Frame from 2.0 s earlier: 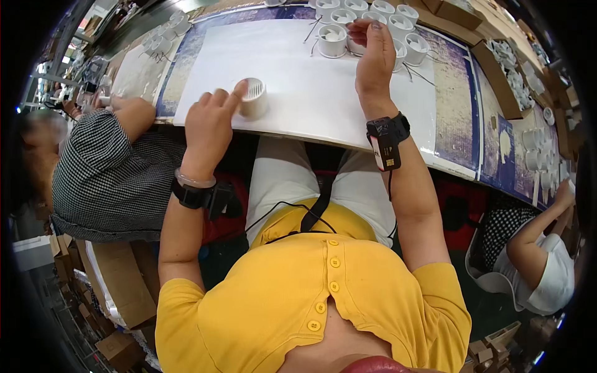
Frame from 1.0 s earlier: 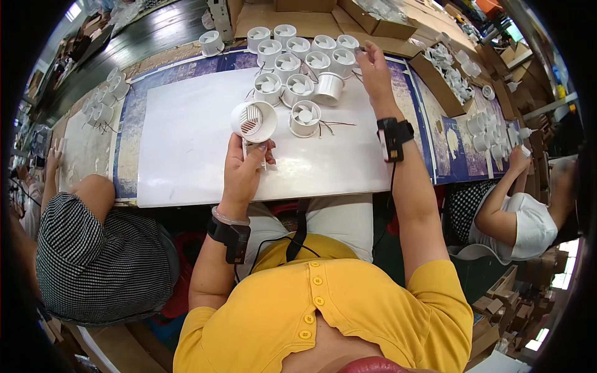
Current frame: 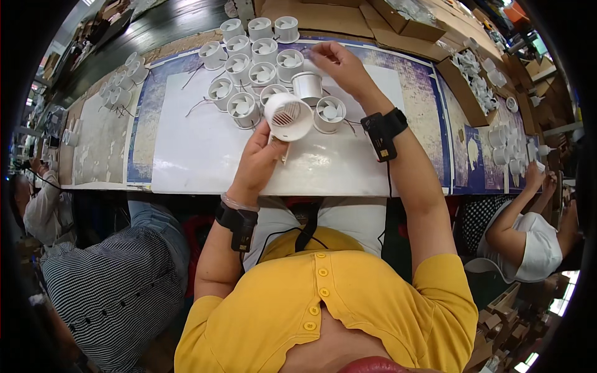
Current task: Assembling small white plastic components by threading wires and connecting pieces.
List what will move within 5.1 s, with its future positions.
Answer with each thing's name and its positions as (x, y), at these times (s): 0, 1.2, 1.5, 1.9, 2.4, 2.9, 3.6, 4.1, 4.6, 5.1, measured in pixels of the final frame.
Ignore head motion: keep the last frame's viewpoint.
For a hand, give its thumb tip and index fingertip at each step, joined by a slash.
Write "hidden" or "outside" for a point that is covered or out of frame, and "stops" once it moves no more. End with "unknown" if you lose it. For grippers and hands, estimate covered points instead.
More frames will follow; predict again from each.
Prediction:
white fan housing with handle: (288, 118) (263, 117) (274, 112) (274, 110) (276, 109) (282, 104) (296, 111) (297, 109) (292, 109) (294, 104)
white fan motor insert with wires: (307, 88) (357, 84) (364, 83) (357, 81) (343, 84) (332, 106) (337, 127) (322, 146) stops
left hand: (288, 142)/(289, 116) (273, 136)/(266, 112) (291, 134)/(272, 106) (290, 130)/(267, 103) (290, 133)/(267, 102) (286, 148)/(277, 100) (292, 128)/(290, 107) stops
right hand: (311, 52)/(310, 44) (357, 90)/(351, 79) (380, 89)/(355, 71) (372, 83)/(348, 69) (350, 88)/(340, 71) (330, 119)/(337, 87) (323, 136)/(338, 98) (319, 130)/(317, 119) (314, 123)/(312, 114) (318, 123)/(316, 119)

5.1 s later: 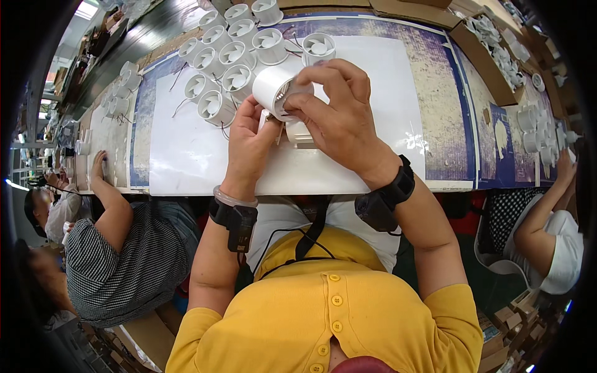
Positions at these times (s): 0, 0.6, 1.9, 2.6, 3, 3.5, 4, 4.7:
white fan housing with handle: (277, 91) (287, 100) (287, 106) (279, 101) (267, 101) (280, 105) (304, 124) (309, 134)
white fan motor insert with wires: (301, 133) (301, 133) (301, 133) (299, 137) (303, 122) (316, 116) (309, 114) (307, 115)
left hand: (278, 117)/(273, 95) (283, 123)/(281, 95) (282, 129)/(279, 101) (275, 125)/(269, 96) (265, 124)/(256, 97) (279, 128)/(267, 101) (299, 139)/(293, 114) (301, 146)/(294, 136)
right hand: (301, 110)/(296, 106) (304, 118)/(298, 111) (305, 126)/(296, 119) (304, 124)/(299, 97) (307, 136)/(301, 100) (324, 127)/(291, 99) (318, 132)/(294, 106) (310, 132)/(292, 100)

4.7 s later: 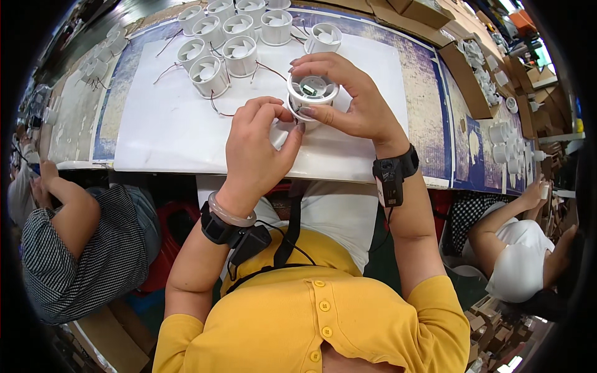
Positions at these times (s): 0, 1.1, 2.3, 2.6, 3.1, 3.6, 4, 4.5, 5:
white fan housing with handle: (306, 114) (308, 113) (310, 125) (315, 119) (306, 119) (303, 120) (303, 121) (276, 100) (277, 101)
white fan motor insert with wires: (312, 91) (316, 87) (319, 103) (327, 85) (310, 84) (304, 89) (306, 91) (274, 76) (275, 77)
left hand: (292, 127)/(287, 115) (291, 124)/(290, 119) (294, 141)/(290, 136) (267, 100)/(282, 98) (283, 73)/(312, 78) (279, 78)/(307, 81) (278, 76)/(312, 82) (268, 73)/(258, 60) (241, 73)/(269, 69)
right hand: (308, 111)/(298, 75) (313, 105)/(295, 73) (316, 120)/(294, 87) (330, 101)/(304, 72) (322, 92)/(289, 72) (320, 95)/(283, 78) (317, 93)/(283, 79) (355, 108)/(338, 106) (502, 316)/(487, 360)

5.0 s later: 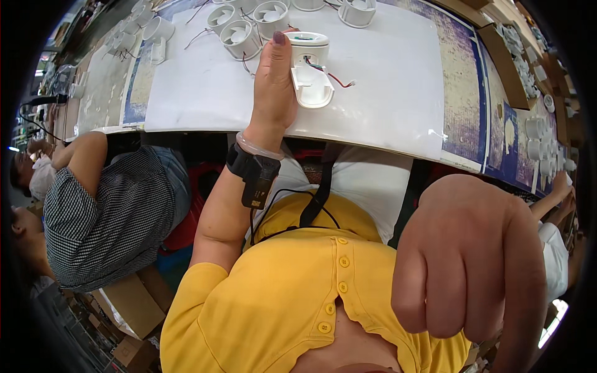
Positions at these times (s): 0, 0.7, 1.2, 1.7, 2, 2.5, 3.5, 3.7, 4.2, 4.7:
white fan housing with handle: (309, 63) (307, 64) (319, 64) (330, 72) (334, 64) (329, 80) (319, 80) (325, 87) (333, 92) (329, 93)
white fan motor insert with wires: (306, 39) (304, 39) (317, 41) (330, 47) (324, 46) hidden hidden hidden hidden hidden
left hand: (271, 35)/(301, 33) (269, 39)/(300, 36) (288, 34)/(302, 28) (311, 39)/(313, 31) (332, 63)/(313, 33) (337, 100)/(330, 49) (324, 95)/(321, 51) (328, 101)/(328, 56) (347, 121)/(333, 57) (344, 113)/(331, 59)
right hand: (516, 317)/(489, 367) (532, 290)/(515, 329) (359, 47)/(365, 46) (348, 58)/(358, 70) (355, 32)/(350, 46) (347, 41)/(342, 55) (351, 59)/(332, 60) (352, 46)/(332, 53) (352, 37)/(331, 46) (352, 38)/(329, 42)

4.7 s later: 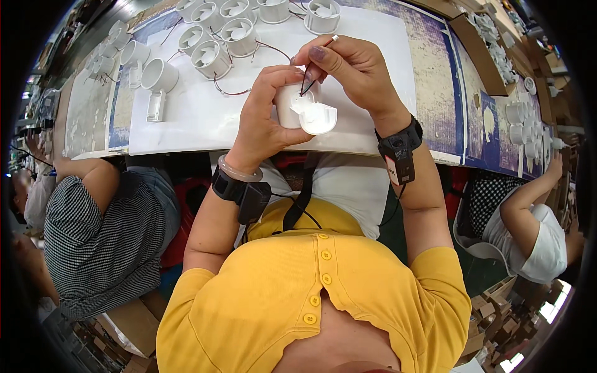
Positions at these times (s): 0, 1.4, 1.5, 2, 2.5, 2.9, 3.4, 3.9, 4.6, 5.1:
white fan housing with handle: (300, 106) (294, 85) (296, 86) (291, 71) (309, 85) (306, 89) (303, 79) (299, 81) (286, 82) (311, 95)
left hand: (316, 124)/(299, 73) (323, 98)/(291, 52) (323, 99)/(291, 53) (321, 94)/(287, 48) (338, 100)/(283, 41) (336, 105)/(289, 42) (333, 96)/(280, 41) (327, 98)/(292, 48) (318, 91)/(287, 55) (327, 106)/(302, 65)
right hand: (315, 53)/(295, 58) (299, 70)/(290, 65) (299, 70)/(292, 67) (311, 45)/(295, 52) (298, 51)/(283, 58) (296, 57)/(285, 62) (299, 50)/(282, 49) (305, 54)/(292, 49) (302, 64)/(287, 53) (319, 36)/(304, 30)

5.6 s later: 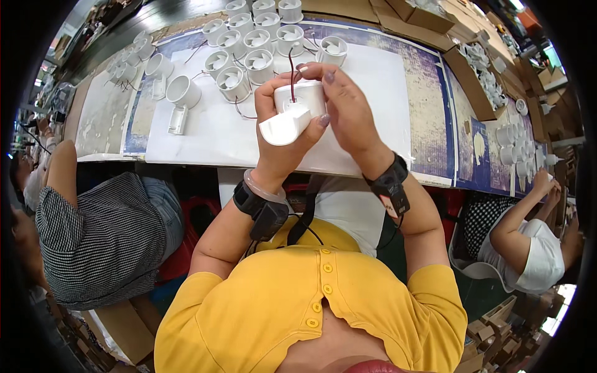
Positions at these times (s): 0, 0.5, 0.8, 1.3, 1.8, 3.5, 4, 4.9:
white fan housing with handle: (296, 107) (306, 116) (310, 115) (326, 96) (295, 98) (300, 103) (289, 105) (124, 111)
left hand: (328, 117)/(290, 82) (341, 131)/(291, 79) (287, 101)/(293, 82) (315, 104)/(296, 72) (312, 109)/(276, 61) (306, 123)/(293, 82) (290, 135)/(261, 93) (167, 111)/(133, 104)
right hand: (331, 73)/(310, 63) (324, 84)/(313, 77) (326, 80)/(315, 76) (346, 67)/(329, 65) (367, 66)/(337, 54) (326, 68)/(300, 81) (333, 69)/(308, 65) (349, 62)/(312, 63)

